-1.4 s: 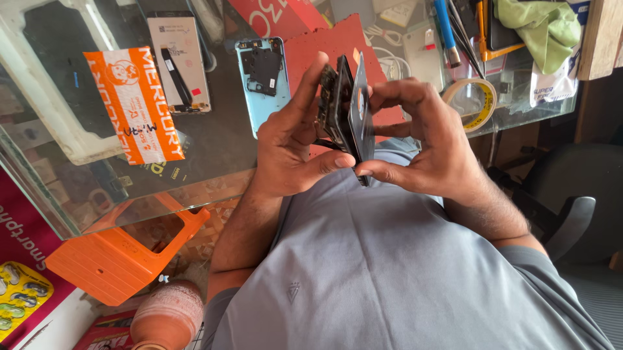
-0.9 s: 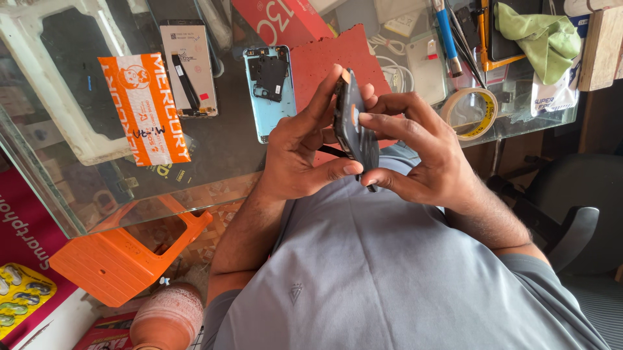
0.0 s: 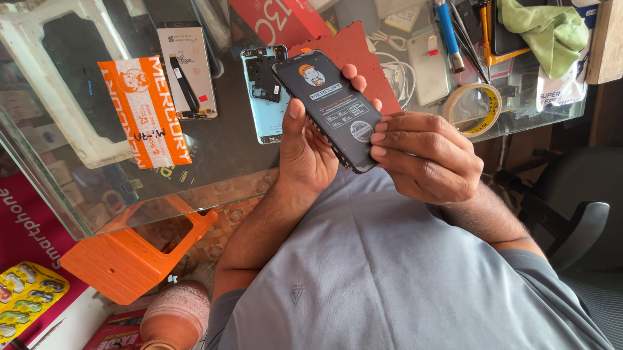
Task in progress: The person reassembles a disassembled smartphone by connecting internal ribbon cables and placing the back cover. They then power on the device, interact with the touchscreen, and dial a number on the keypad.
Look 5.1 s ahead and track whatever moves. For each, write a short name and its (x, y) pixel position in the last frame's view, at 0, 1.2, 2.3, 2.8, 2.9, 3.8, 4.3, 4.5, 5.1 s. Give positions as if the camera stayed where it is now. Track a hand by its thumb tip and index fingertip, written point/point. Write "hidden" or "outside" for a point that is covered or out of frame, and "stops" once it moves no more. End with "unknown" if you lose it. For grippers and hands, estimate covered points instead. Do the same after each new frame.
opened smartphone with black screen: (331, 110) (361, 150) (367, 147) (370, 149) (371, 149) (376, 153) (380, 155) (380, 158) (385, 163)
left hand: (293, 102)/(334, 73) (347, 147)/(378, 127) (341, 128)/(383, 114) (355, 136)/(387, 118) (357, 134)/(389, 119) (359, 139)/(383, 123) (364, 142)/(384, 126) (367, 143)/(386, 128) (374, 154)/(390, 142)
right hand: (372, 141)/(378, 143) (386, 94)/(379, 66) (396, 99)/(389, 85) (389, 108)/(399, 97) (395, 118)/(406, 105) (391, 114)/(408, 110) (394, 116)/(411, 109) (393, 123)/(403, 112) (393, 143)/(400, 131)

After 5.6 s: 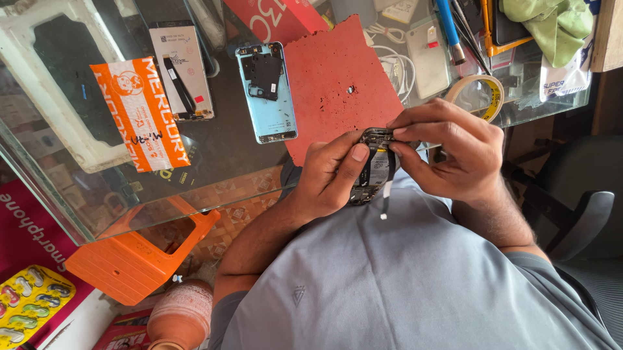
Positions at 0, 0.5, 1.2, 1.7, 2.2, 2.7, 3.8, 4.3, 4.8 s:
left hand: (363, 149)/(380, 137) (366, 146)/(384, 136) (368, 147)/(382, 145) (373, 157)/(384, 152) (368, 153)/(379, 151) (368, 152)/(381, 149) (366, 149)/(381, 148) (358, 147)/(389, 121) (366, 145)/(384, 113)
right hand: (388, 139)/(405, 129) (385, 133)/(396, 127) (388, 146)/(398, 140) (395, 164)/(399, 146) (389, 155)/(400, 142) (385, 151)/(401, 145) (385, 156)/(394, 145) (396, 147)/(403, 133) (391, 138)/(403, 131)

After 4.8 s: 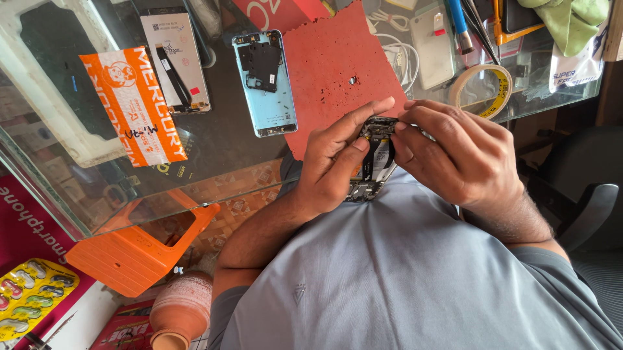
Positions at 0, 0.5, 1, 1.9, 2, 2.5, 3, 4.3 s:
opened smartphone with black screen: (375, 157) (374, 159) (374, 159) (375, 160) (376, 160) (378, 160) (383, 160) (393, 156)
left hand: (364, 139)/(384, 105) (359, 138)/(383, 100) (358, 133)/(386, 107) (366, 136)/(389, 109) (366, 137)/(388, 113) (372, 139)/(389, 120) (370, 152)/(384, 119) (374, 153)/(394, 121)
right hand: (391, 132)/(403, 126) (392, 134)/(402, 127) (395, 129)/(403, 128) (395, 134)/(399, 128) (394, 132)/(399, 130) (391, 136)/(399, 127) (401, 145)/(412, 133) (394, 161)/(412, 134)

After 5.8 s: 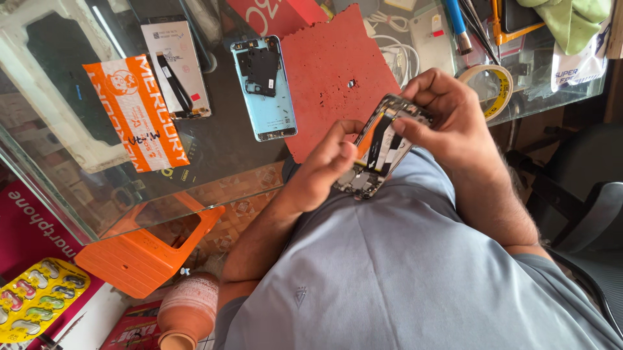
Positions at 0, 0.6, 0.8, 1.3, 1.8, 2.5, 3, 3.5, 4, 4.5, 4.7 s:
opened smartphone with black screen: (382, 146) (337, 113) (339, 108) (373, 126) (392, 136) (367, 137) (370, 133) (370, 132) (360, 135) (329, 112) (327, 110)
left hand: (349, 142)/(369, 126) (348, 163)/(296, 74) (343, 130)/(319, 77) (363, 154)/(347, 97) (380, 169)/(374, 121) (360, 142)/(352, 92) (365, 144)/(353, 98) (366, 146)/(354, 101) (349, 131)/(348, 94) (313, 100)/(303, 50) (313, 98)/(299, 51)
right hand: (396, 122)/(404, 97) (375, 143)/(382, 112) (384, 132)/(387, 116) (368, 135)/(381, 89) (378, 152)/(399, 120) (394, 124)/(392, 95) (392, 127)/(392, 97) (389, 128)/(393, 97) (411, 120)/(392, 99) (396, 175)/(370, 89) (381, 170)/(365, 85)

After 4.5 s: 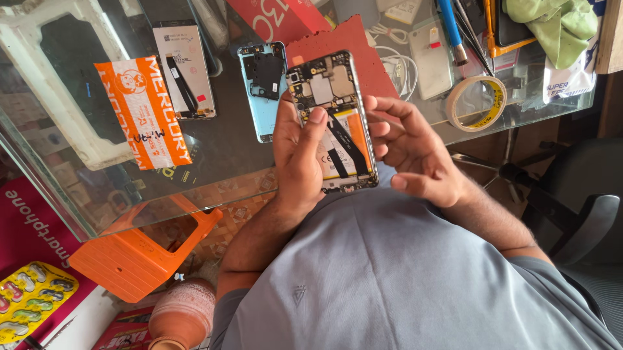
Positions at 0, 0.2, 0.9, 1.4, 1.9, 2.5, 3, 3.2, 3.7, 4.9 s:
opened smartphone with black screen: (334, 122) (332, 120) (356, 134) (366, 140) (344, 129) (340, 121) (343, 122) (342, 120) (345, 110) (351, 108)
left hand: (320, 111)/(310, 63) (320, 109)/(307, 63) (349, 128)/(345, 99) (359, 142)/(352, 101) (291, 112)/(347, 83) (310, 118)/(317, 80) (335, 113)/(323, 102) (342, 108)/(325, 99) (341, 92)/(330, 79) (341, 88)/(337, 80)
right hand: (397, 184)/(374, 101) (383, 179)/(369, 97) (388, 140)/(396, 79) (403, 125)/(403, 121) (405, 142)/(414, 87) (361, 141)/(358, 123) (365, 123)/(364, 124) (366, 120)/(368, 125) (365, 110)/(367, 113) (365, 103)/(371, 105)

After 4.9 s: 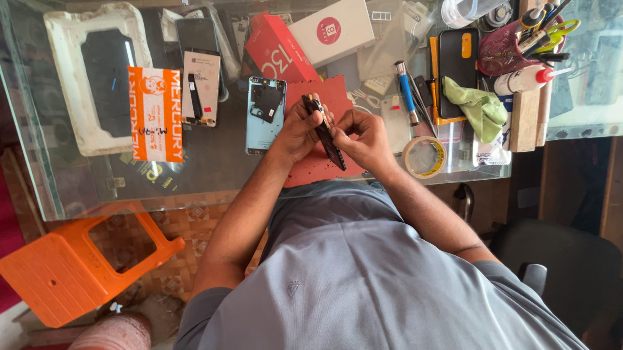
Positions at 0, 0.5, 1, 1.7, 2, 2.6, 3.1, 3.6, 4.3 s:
opened smartphone with black screen: (324, 132) (324, 130) (325, 132) (330, 116) (326, 126) (338, 134) (338, 135) (324, 116) (321, 114)
left hand: (319, 113)/(316, 110) (316, 110)/(316, 109) (320, 114)/(318, 111) (281, 86)/(326, 85) (303, 132)/(322, 101) (355, 167)/(351, 130) (352, 165)/(348, 130) (307, 110)/(328, 98) (298, 97)/(330, 94)
right hand: (335, 131)/(340, 134) (336, 130)/(338, 133) (339, 134)/(342, 136) (343, 123)/(349, 106) (339, 133)/(346, 117) (361, 147)/(369, 103) (351, 164)/(359, 106) (351, 113)/(368, 76) (428, 102)/(431, 91)

